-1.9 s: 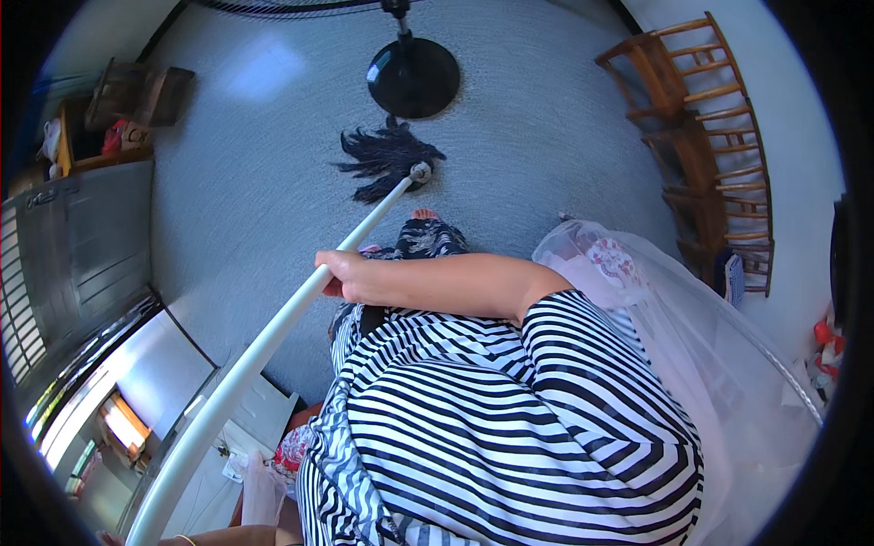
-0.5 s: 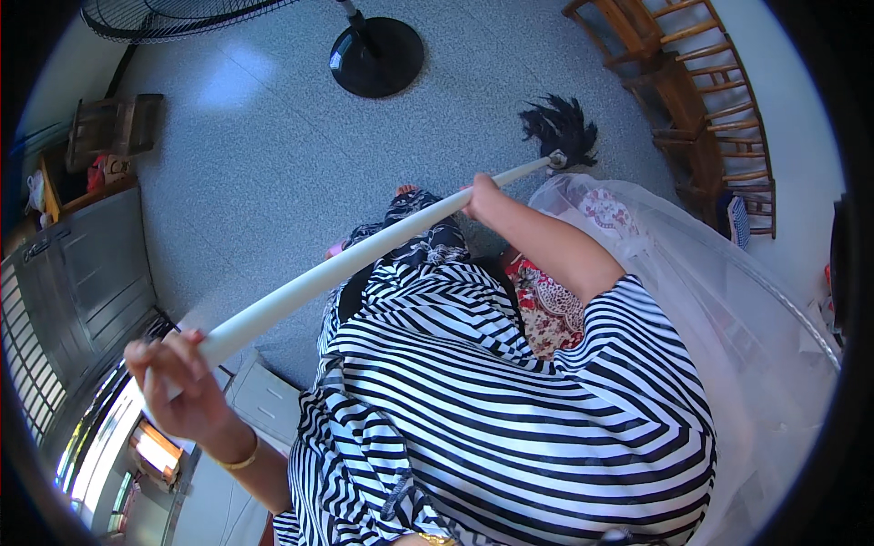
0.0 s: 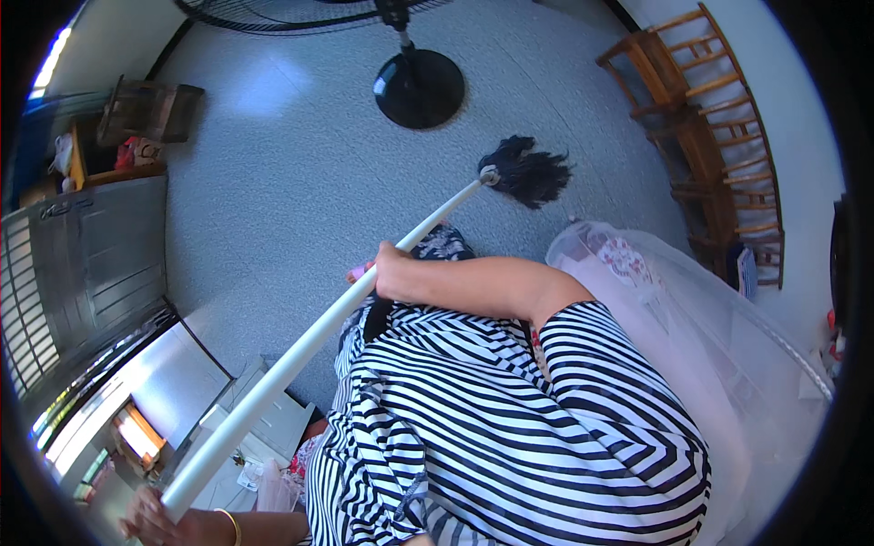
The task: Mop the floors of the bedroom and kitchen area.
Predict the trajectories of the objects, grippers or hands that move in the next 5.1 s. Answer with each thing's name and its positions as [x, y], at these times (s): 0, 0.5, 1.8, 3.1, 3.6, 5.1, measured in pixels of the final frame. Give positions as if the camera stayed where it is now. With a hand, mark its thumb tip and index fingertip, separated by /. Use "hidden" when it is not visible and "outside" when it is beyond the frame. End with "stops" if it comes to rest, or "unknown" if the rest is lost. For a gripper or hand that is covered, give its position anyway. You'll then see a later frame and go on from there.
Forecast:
string mop with white handle: [426, 225] [289, 248] [282, 166] [208, 107] [263, 62] [196, 146]
right hand: [385, 249]/[378, 257] [292, 283]/[296, 291] [313, 183]/[317, 188] [226, 128]/[234, 132] [284, 79]/[288, 80] [221, 197]/[224, 192]

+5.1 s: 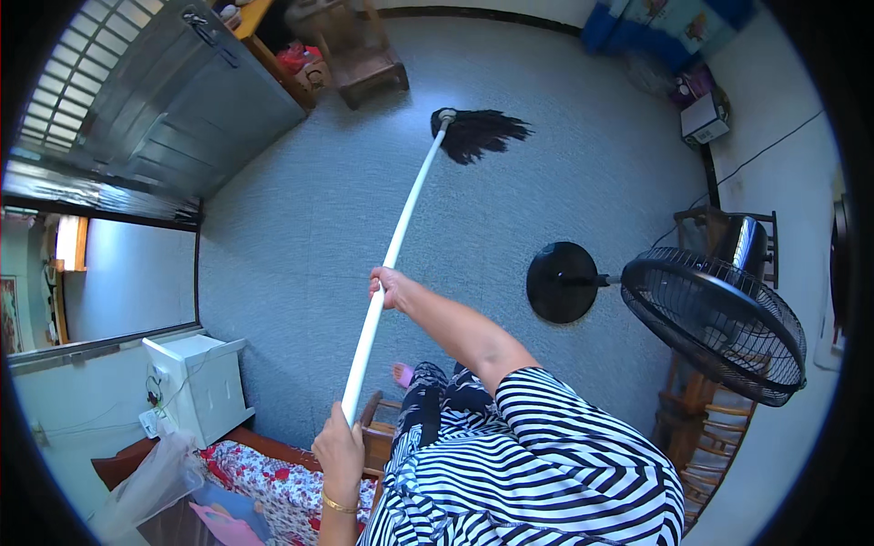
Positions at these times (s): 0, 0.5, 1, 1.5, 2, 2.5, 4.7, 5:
string mop with white handle: [402, 227] [302, 303] [297, 325] [371, 227] [497, 205] [539, 253] [455, 397] [488, 391]
left hand: [356, 424]/[342, 412] [314, 525]/[295, 511] outside [271, 471]/[265, 463] [356, 402]/[356, 394] [364, 401]/[359, 392] unknown
right hand: [369, 274]/[378, 276] [292, 355]/[299, 358] [279, 378]/[287, 382] [343, 242]/[352, 250] [457, 203]/[465, 211] [502, 244]/[509, 254] [392, 415]/[391, 418] [567, 341]/[570, 339]

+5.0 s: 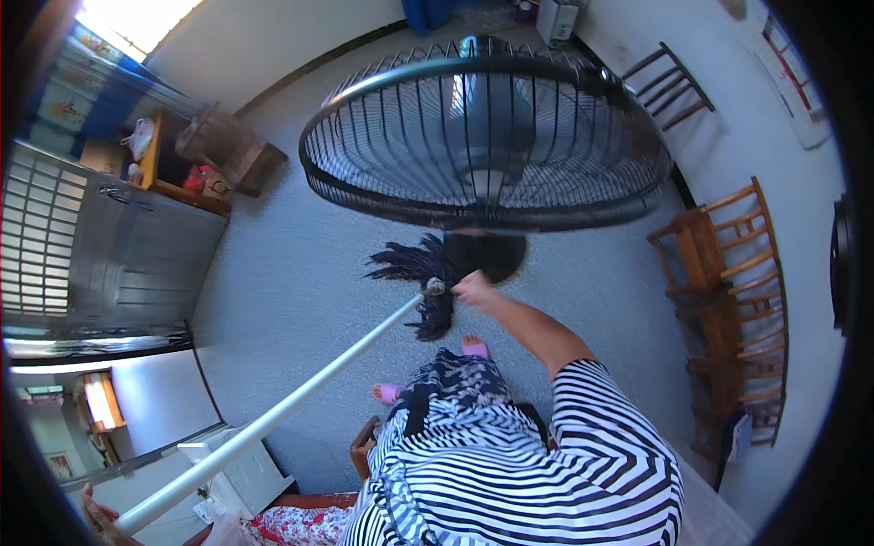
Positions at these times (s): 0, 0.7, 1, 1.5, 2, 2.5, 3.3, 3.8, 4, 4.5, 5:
string mop with white handle: [348, 355] [348, 370] [346, 370] [334, 357] [326, 348] [260, 253] [305, 136] [294, 95] [301, 89] [354, 65] [452, 54]
black pedestal fan: [485, 164] [492, 175] [493, 180] [503, 166] stops
right hand: [459, 287]/[466, 283] [498, 244]/[503, 232] [501, 246]/[506, 246] [400, 328]/[395, 351] [330, 318]/[328, 330] [286, 273]/[287, 277] [335, 164]/[333, 169] [323, 120]/[320, 123] [326, 113]/[324, 116] [366, 93]/[363, 95] [464, 96]/[461, 96]

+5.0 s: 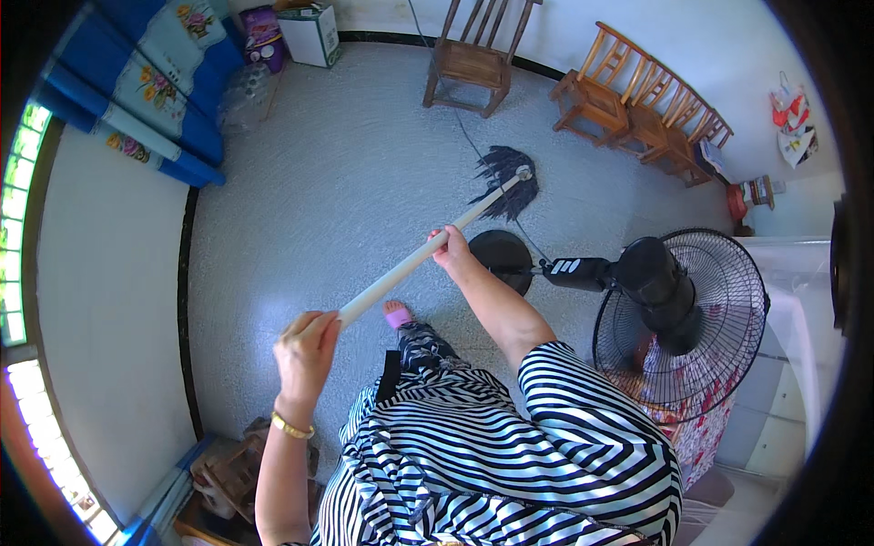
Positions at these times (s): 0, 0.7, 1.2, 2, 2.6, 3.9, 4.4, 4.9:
string mop with white handle: [457, 225] [444, 214] [360, 234] [475, 117] [454, 129] [291, 199] [319, 111] [348, 57]
left hand: [336, 325]/[335, 318] [322, 334]/[317, 309] [180, 389]/[176, 377] [432, 181]/[428, 187] [396, 198]/[393, 201] [155, 387]/[160, 380] [205, 258]/[206, 253] [294, 123]/[295, 123]
right hand: [446, 227]/[444, 230] [418, 228]/[416, 232] [319, 271]/[318, 278] [443, 149]/[455, 149] [403, 188]/[384, 194] [272, 247]/[260, 250] [306, 156]/[296, 161] [317, 92]/[317, 97]

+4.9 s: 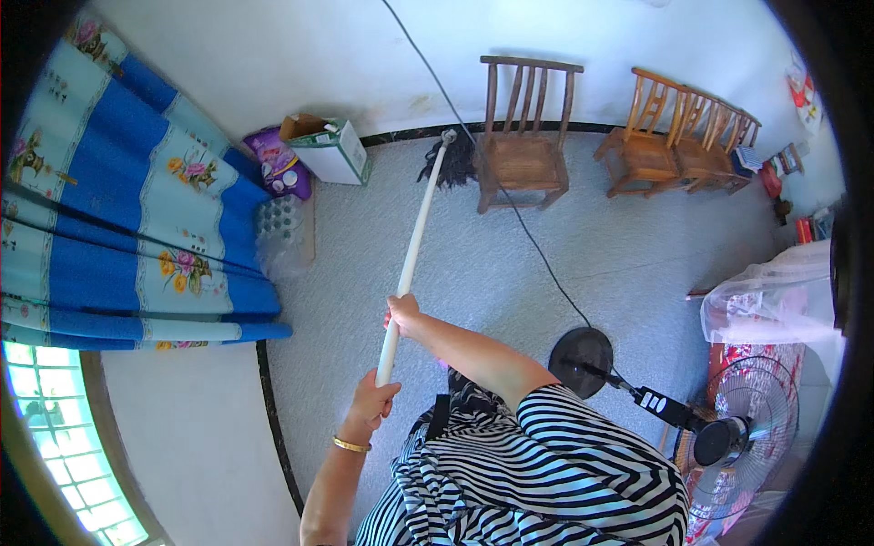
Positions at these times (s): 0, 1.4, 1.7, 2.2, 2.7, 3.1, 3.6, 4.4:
string mop with white handle: [412, 257] [339, 350] [338, 336] [347, 378] [356, 392] [333, 338] [366, 336] [411, 320]
left hand: [399, 389]/[394, 374] [371, 498]/[370, 481] [372, 467]/[371, 448] [388, 532]/[386, 519] outside [337, 531]/[323, 521] [299, 533]/[293, 524] [309, 508]/[309, 498]
right hand: [389, 299]/[391, 304] [342, 398]/[348, 401] [342, 361]/[346, 360] [354, 437]/[363, 442] [358, 426]/[360, 428] [335, 337]/[337, 342] [363, 333]/[365, 336] [403, 313]/[403, 317]

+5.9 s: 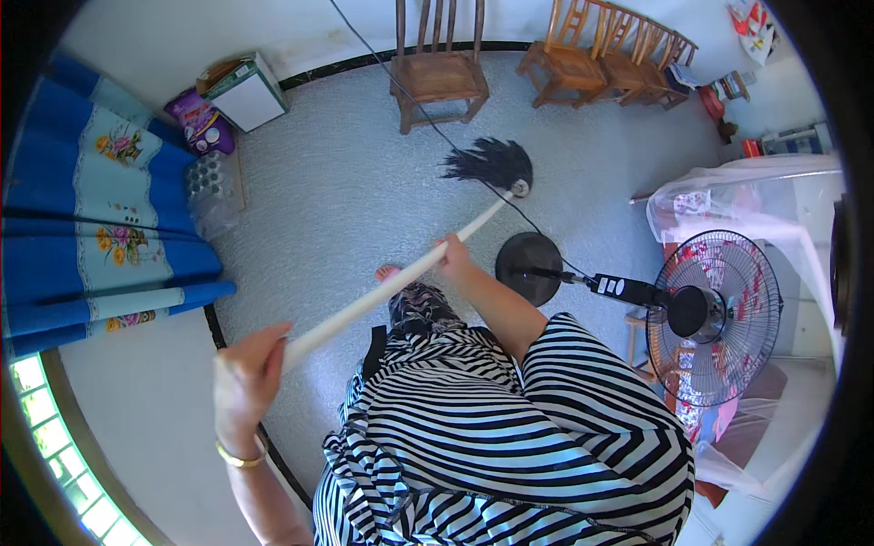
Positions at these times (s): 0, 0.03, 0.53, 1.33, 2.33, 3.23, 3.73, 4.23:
string mop with white handle: [464, 233] [472, 232] [461, 266] [337, 317] [280, 301] [360, 478] [327, 514] [314, 524]
left hand: [272, 347]/[279, 333] [286, 337]/[292, 323] [327, 311]/[328, 296] [258, 537]/[245, 528] [341, 448]/[303, 438] outside outside outside
right hand: [443, 236]/[440, 240] [452, 235]/[450, 238] [480, 253]/[477, 258] [337, 315]/[339, 323] [280, 264]/[284, 265] [344, 410]/[347, 413] [320, 454]/[323, 460] [343, 489]/[347, 493]

